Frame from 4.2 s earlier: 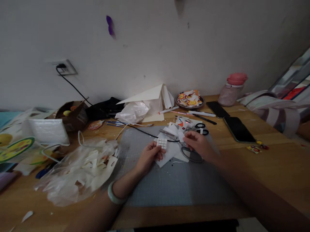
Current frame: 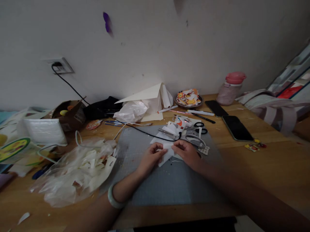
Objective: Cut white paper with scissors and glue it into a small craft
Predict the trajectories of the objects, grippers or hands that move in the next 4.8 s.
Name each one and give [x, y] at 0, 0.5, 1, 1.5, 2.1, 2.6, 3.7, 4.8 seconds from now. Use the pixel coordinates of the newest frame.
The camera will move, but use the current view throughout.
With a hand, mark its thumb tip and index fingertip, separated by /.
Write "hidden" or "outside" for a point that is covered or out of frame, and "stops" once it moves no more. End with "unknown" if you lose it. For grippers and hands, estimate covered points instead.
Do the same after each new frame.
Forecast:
left hand: [168, 149]/[163, 149] [167, 148]/[163, 154] [169, 150]/[163, 153] [168, 150]/[163, 156] [167, 150]/[163, 154] [169, 151]/[165, 154] [167, 148]/[163, 154] [162, 146]/[160, 152]
right hand: [172, 147]/[172, 149] [171, 148]/[172, 149] [171, 150]/[172, 150] [170, 151]/[172, 151] [169, 152]/[171, 154] [169, 152]/[172, 154] [172, 149]/[173, 153] [172, 148]/[174, 152]

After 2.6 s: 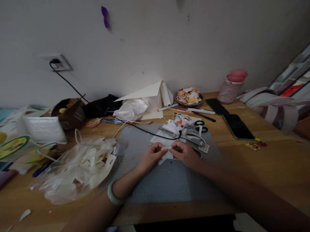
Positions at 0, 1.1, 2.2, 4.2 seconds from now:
small white paper piece with printed marks: [168, 150] [169, 150] [168, 149] [162, 152]
left hand: [169, 149]/[165, 152] [167, 146]/[163, 152] [162, 144]/[160, 150] [163, 144]/[160, 151]

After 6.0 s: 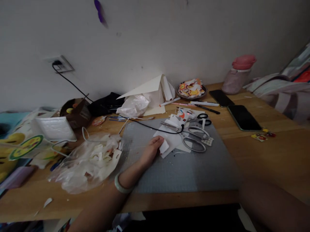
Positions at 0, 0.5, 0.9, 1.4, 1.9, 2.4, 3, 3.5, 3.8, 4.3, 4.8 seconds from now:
white hot glue gun with orange trigger: [186, 114] [186, 114] [186, 114] [185, 111] [205, 104] [195, 105] [193, 109] [181, 123] [178, 129] stops
left hand: [166, 138]/[164, 145] [166, 137]/[164, 144] [167, 138]/[166, 143] [170, 144]/[166, 140] [170, 144]/[166, 142] [170, 146]/[166, 143] [168, 142]/[167, 142] [169, 144]/[169, 143] stops

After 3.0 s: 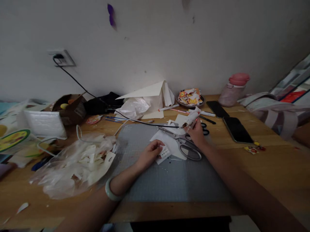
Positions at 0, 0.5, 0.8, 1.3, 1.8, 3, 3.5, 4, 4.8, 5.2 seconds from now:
white hot glue gun with orange trigger: [192, 117] [180, 130] [176, 135] [175, 137] [175, 138] [177, 136] stops
right hand: [184, 126]/[189, 117] [180, 132]/[180, 127] [177, 136]/[178, 133] [177, 137]/[176, 135] [177, 137]/[177, 136] [180, 133]/[181, 134] [181, 133]/[179, 132] stops

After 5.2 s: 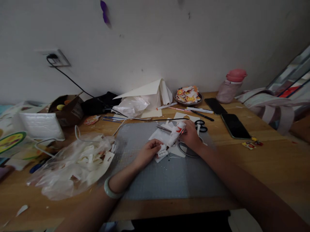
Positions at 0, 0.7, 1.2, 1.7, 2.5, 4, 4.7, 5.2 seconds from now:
small white paper piece with printed marks: [163, 151] [161, 149] [161, 147] [161, 146] stops
left hand: [163, 147]/[163, 146] [162, 144]/[161, 144] [161, 144]/[159, 144] [161, 144]/[158, 143] [160, 143]/[156, 143] stops

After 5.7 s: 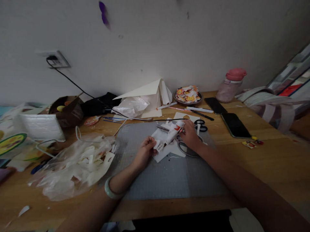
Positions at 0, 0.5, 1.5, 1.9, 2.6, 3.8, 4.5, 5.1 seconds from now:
small white paper piece with printed marks: [158, 146] [158, 146] [162, 150] [166, 154] hidden hidden hidden hidden
white hot glue gun with orange trigger: [173, 132] [173, 132] [182, 122] stops
left hand: [158, 142]/[154, 143] [157, 143]/[153, 143] [160, 145]/[157, 146] [163, 147]/[161, 152] [165, 154]/[167, 154] [164, 158]/[171, 154] [165, 159]/[171, 157] [166, 162]/[168, 161]
right hand: [180, 130]/[176, 127] [181, 130]/[177, 127] [182, 126]/[183, 121] stops

